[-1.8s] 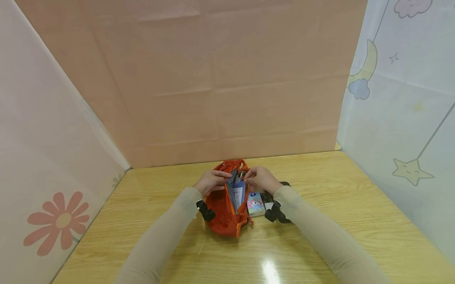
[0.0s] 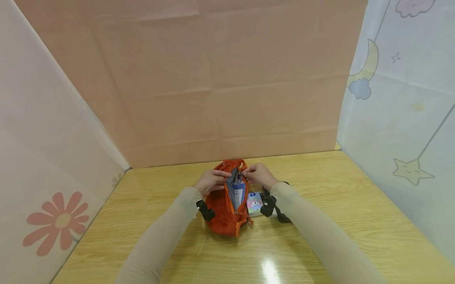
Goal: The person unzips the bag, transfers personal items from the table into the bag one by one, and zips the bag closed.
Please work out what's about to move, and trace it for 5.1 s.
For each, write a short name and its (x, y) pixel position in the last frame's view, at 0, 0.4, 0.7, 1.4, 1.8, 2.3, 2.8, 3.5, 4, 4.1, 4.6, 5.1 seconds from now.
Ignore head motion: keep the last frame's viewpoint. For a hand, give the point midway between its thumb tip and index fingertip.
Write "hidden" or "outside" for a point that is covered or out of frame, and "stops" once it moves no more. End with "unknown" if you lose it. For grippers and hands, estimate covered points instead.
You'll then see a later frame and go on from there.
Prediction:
black smartphone: (284, 203) (284, 203) (284, 203) (284, 203) (284, 203) (284, 203) (286, 202) (288, 202) (288, 202) (288, 201) (286, 200) (287, 193)
right hand: (247, 176) (246, 176) (245, 176) (253, 172) (272, 169) (290, 179) (289, 190) (292, 190) (289, 191) (290, 191) (294, 187) (296, 180)

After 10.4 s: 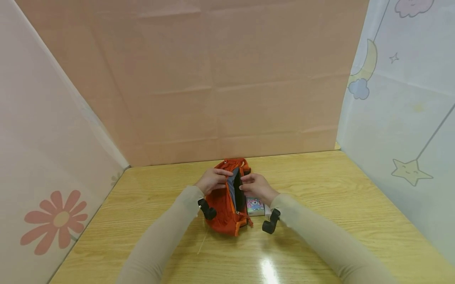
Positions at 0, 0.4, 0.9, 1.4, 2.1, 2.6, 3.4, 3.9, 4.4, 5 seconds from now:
right hand: (244, 185) (243, 186) (248, 198) (248, 199) (245, 190) (242, 190) (239, 190) (242, 193) (243, 195) (247, 187)

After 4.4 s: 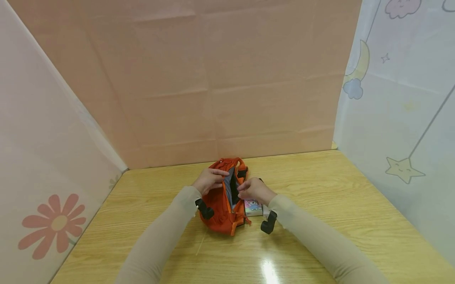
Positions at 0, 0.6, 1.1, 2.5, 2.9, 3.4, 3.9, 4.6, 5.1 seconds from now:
slim black tube: hidden hidden hidden (262, 187) (262, 188) (265, 187) (265, 183) (254, 183) (243, 185)
right hand: (241, 195) (244, 188) (263, 184) (266, 182) (264, 185) (266, 184) (268, 178) (259, 178) (249, 182)

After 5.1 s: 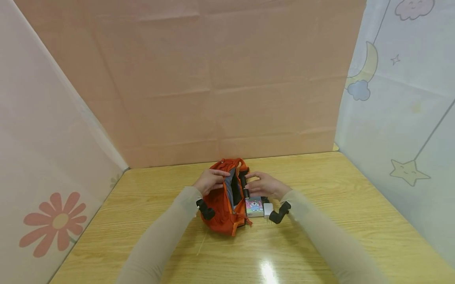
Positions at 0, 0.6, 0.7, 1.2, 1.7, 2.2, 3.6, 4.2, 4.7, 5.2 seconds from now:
slim black tube: (245, 186) (241, 189) (240, 189) (238, 191) (238, 194) hidden hidden hidden hidden hidden
right hand: (250, 183) (245, 185) (245, 186) (242, 187) (241, 188) (241, 187) (267, 187) (274, 200) (272, 205) (271, 207)

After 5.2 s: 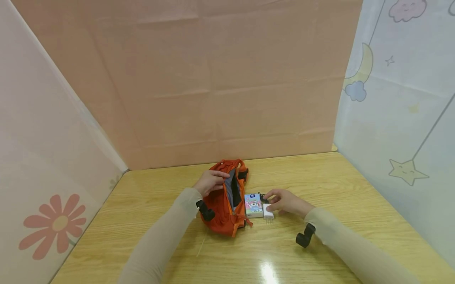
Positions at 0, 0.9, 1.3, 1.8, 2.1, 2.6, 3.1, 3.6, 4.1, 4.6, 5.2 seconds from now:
white charger with black cable: (267, 208) (269, 208) (270, 203) (263, 195) (256, 191) (246, 189) (244, 193) (240, 194) stops
right hand: (269, 207) (269, 209) (271, 203) (263, 195) (257, 191) (248, 187) (244, 191) (240, 191) stops

